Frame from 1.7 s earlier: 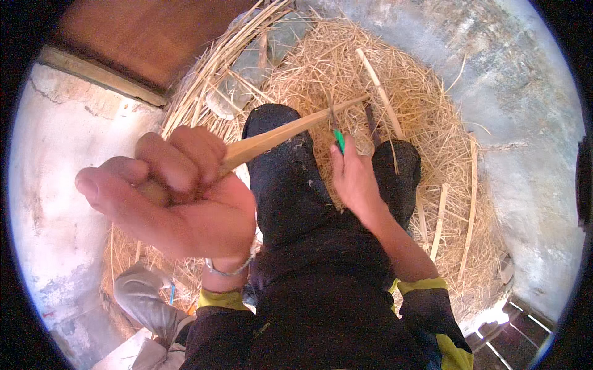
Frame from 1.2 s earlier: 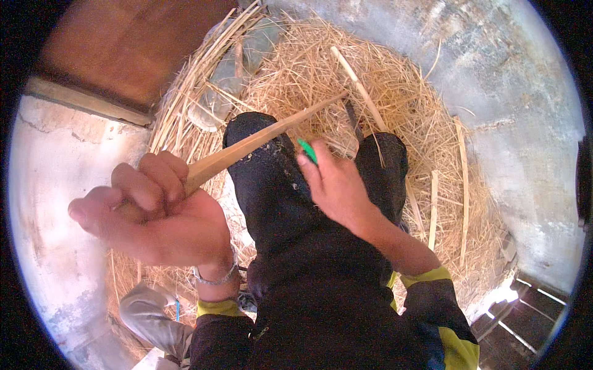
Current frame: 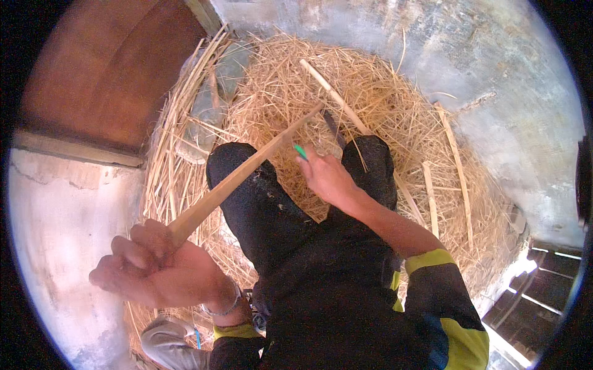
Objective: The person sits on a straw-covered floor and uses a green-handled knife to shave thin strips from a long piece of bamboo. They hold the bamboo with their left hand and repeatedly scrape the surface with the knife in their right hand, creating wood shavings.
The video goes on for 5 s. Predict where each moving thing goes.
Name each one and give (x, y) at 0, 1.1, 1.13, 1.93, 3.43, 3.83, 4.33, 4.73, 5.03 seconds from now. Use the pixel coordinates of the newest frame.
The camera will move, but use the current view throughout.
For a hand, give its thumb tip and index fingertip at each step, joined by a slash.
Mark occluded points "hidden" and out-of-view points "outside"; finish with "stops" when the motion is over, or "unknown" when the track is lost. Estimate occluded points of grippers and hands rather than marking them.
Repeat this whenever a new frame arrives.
long bamboo strip: (239, 175) (231, 174) (230, 176) (209, 193) (215, 184) (216, 183) (234, 177) (242, 169) (243, 170)
green-handled knife: (296, 147) (281, 152) (275, 166) (293, 151) (297, 144) (293, 145) (280, 171) (289, 153) (283, 157)
right hand: (298, 161)/(306, 154) (290, 164)/(296, 165) (287, 167)/(293, 169) (295, 153)/(302, 162) (295, 155)/(302, 161) (293, 155)/(304, 161) (293, 169)/(303, 175) (295, 159)/(305, 169) (294, 158)/(301, 165)

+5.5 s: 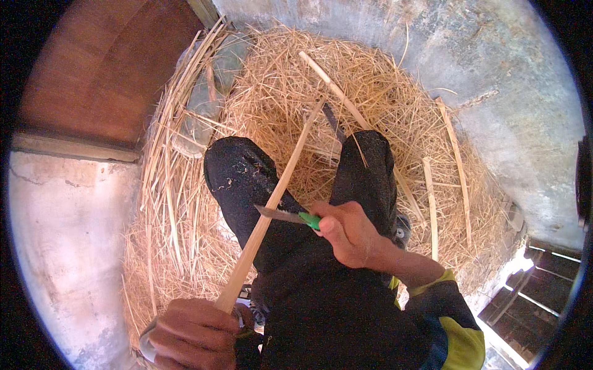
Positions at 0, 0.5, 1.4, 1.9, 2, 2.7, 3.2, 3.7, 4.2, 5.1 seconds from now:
long bamboo strip: (271, 205) (276, 190) (276, 188) (269, 178) (272, 175) (274, 175) (257, 171) (264, 166) (261, 164) (247, 161)
green-handled knife: (304, 218) (295, 189) (296, 174) (278, 184) (290, 169) (287, 167) (281, 183) (299, 148) (278, 155) (296, 137)
left hand: outside/(208, 357) outside/(217, 332) (170, 363)/(199, 311) (134, 337)/(179, 300) (140, 341)/(180, 300) (131, 334)/(186, 308) (106, 285)/(157, 291) (105, 277)/(157, 290) (102, 273)/(153, 285) (96, 248)/(135, 260)
right hand: (318, 212)/(323, 216) (302, 200)/(318, 207) (297, 196)/(313, 203) (292, 188)/(310, 196) (298, 178)/(314, 188) (294, 172)/(305, 180) (296, 186)/(302, 193) (299, 159)/(309, 173) (291, 155)/(304, 169) (296, 147)/(306, 150)

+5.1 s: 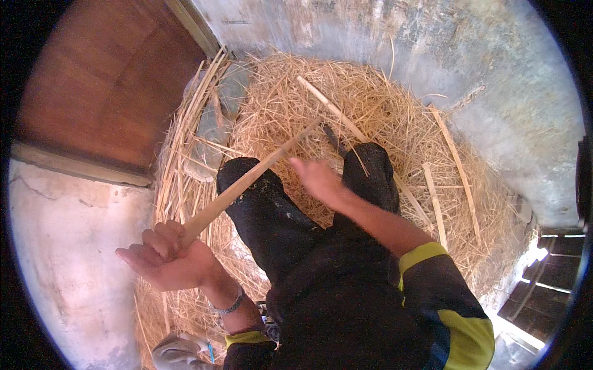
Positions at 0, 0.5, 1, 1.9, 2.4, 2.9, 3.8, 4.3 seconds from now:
long bamboo strip: (246, 179) (260, 181) (268, 180) (262, 180) (255, 181) (254, 178) (254, 176) (261, 171)
green-handled knife: (290, 160) (296, 169) (292, 181) (283, 176) (304, 172) (286, 177) (275, 175) (290, 156)
left hand: (117, 256)/(154, 266) (127, 271)/(176, 280) (138, 291)/(189, 294) (128, 284)/(178, 288) (122, 270)/(170, 276) (121, 273)/(170, 281) (118, 270)/(160, 275) (119, 269)/(164, 274)
right hand: (291, 168)/(301, 171) (297, 175)/(307, 188) (297, 191)/(311, 200) (287, 181)/(301, 187) (305, 177)/(314, 182) (295, 174)/(307, 184) (286, 173)/(301, 183) (293, 162)/(305, 177)

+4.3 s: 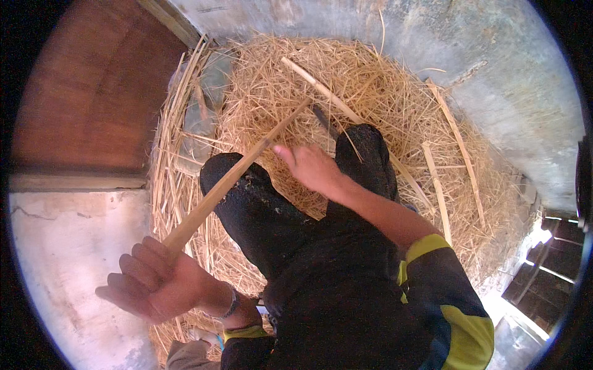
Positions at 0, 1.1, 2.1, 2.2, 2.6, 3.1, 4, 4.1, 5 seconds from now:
long bamboo strip: (232, 176) (219, 176) (226, 174) (221, 176) (224, 186) (203, 204) (227, 174) (223, 182) (222, 176)
green-handled knife: (273, 146) (258, 153) (270, 139) (265, 138) (275, 139) (260, 161) (282, 132) (276, 140) (292, 125)
left hand: (105, 298)/(145, 298) (94, 275)/(130, 282) (98, 285)/(135, 288) (95, 279)/(130, 283) (112, 293)/(143, 293) (80, 307)/(119, 318) (90, 282)/(131, 293) stops
right hand: (276, 154)/(292, 167) (269, 153)/(294, 167) (274, 139)/(297, 154) (270, 141)/(296, 153) (280, 143)/(302, 148) (270, 170)/(279, 164) (288, 142)/(298, 138) (287, 144)/(295, 140) (294, 133)/(303, 133)

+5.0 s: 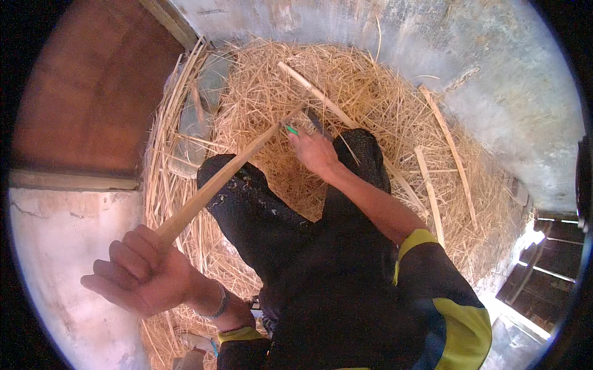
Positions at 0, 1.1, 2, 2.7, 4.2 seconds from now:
long bamboo strip: (224, 174) (225, 187) (230, 176) (226, 170) (222, 162)
green-handled knife: (289, 129) (258, 180) (270, 162) (275, 150) (293, 132)
left hand: (88, 283)/(130, 292) (103, 324)/(156, 304) (96, 313)/(142, 304) (81, 273)/(126, 287) (73, 249)/(113, 264)
right hand: (291, 136)/(300, 136) (267, 196)/(278, 187) (277, 172)/(285, 167) (279, 160)/(286, 159) (289, 144)/(295, 141)

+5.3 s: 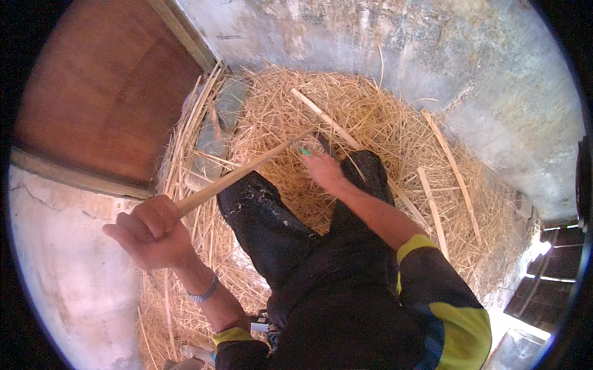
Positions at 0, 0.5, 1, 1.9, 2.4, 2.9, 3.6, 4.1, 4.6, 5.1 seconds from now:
long bamboo strip: (239, 172) (241, 173) (197, 221) (201, 221) (253, 192) (253, 195) (264, 190) (261, 187) stops
green-handled knife: (303, 151) (304, 154) (299, 161) (297, 174) (302, 170) (274, 217) (294, 189) (288, 188) (299, 169) (289, 181)
left hand: (106, 239)/(144, 248) (103, 243)/(146, 250) (198, 236)/(175, 227) (194, 216)/(175, 238) (175, 246)/(176, 238) (169, 251)/(174, 235) (202, 267)/(209, 259) (191, 267)/(197, 266) (165, 252)/(171, 251) (165, 248)/(164, 256)
right hand: (307, 165)/(311, 157) (301, 160)/(309, 155) (299, 169)/(301, 162) (299, 184)/(301, 177) (303, 179)/(311, 177) (282, 230)/(289, 220) (297, 199)/(308, 197) (295, 198)/(301, 193) (296, 181)/(304, 178) (294, 188)/(303, 184)

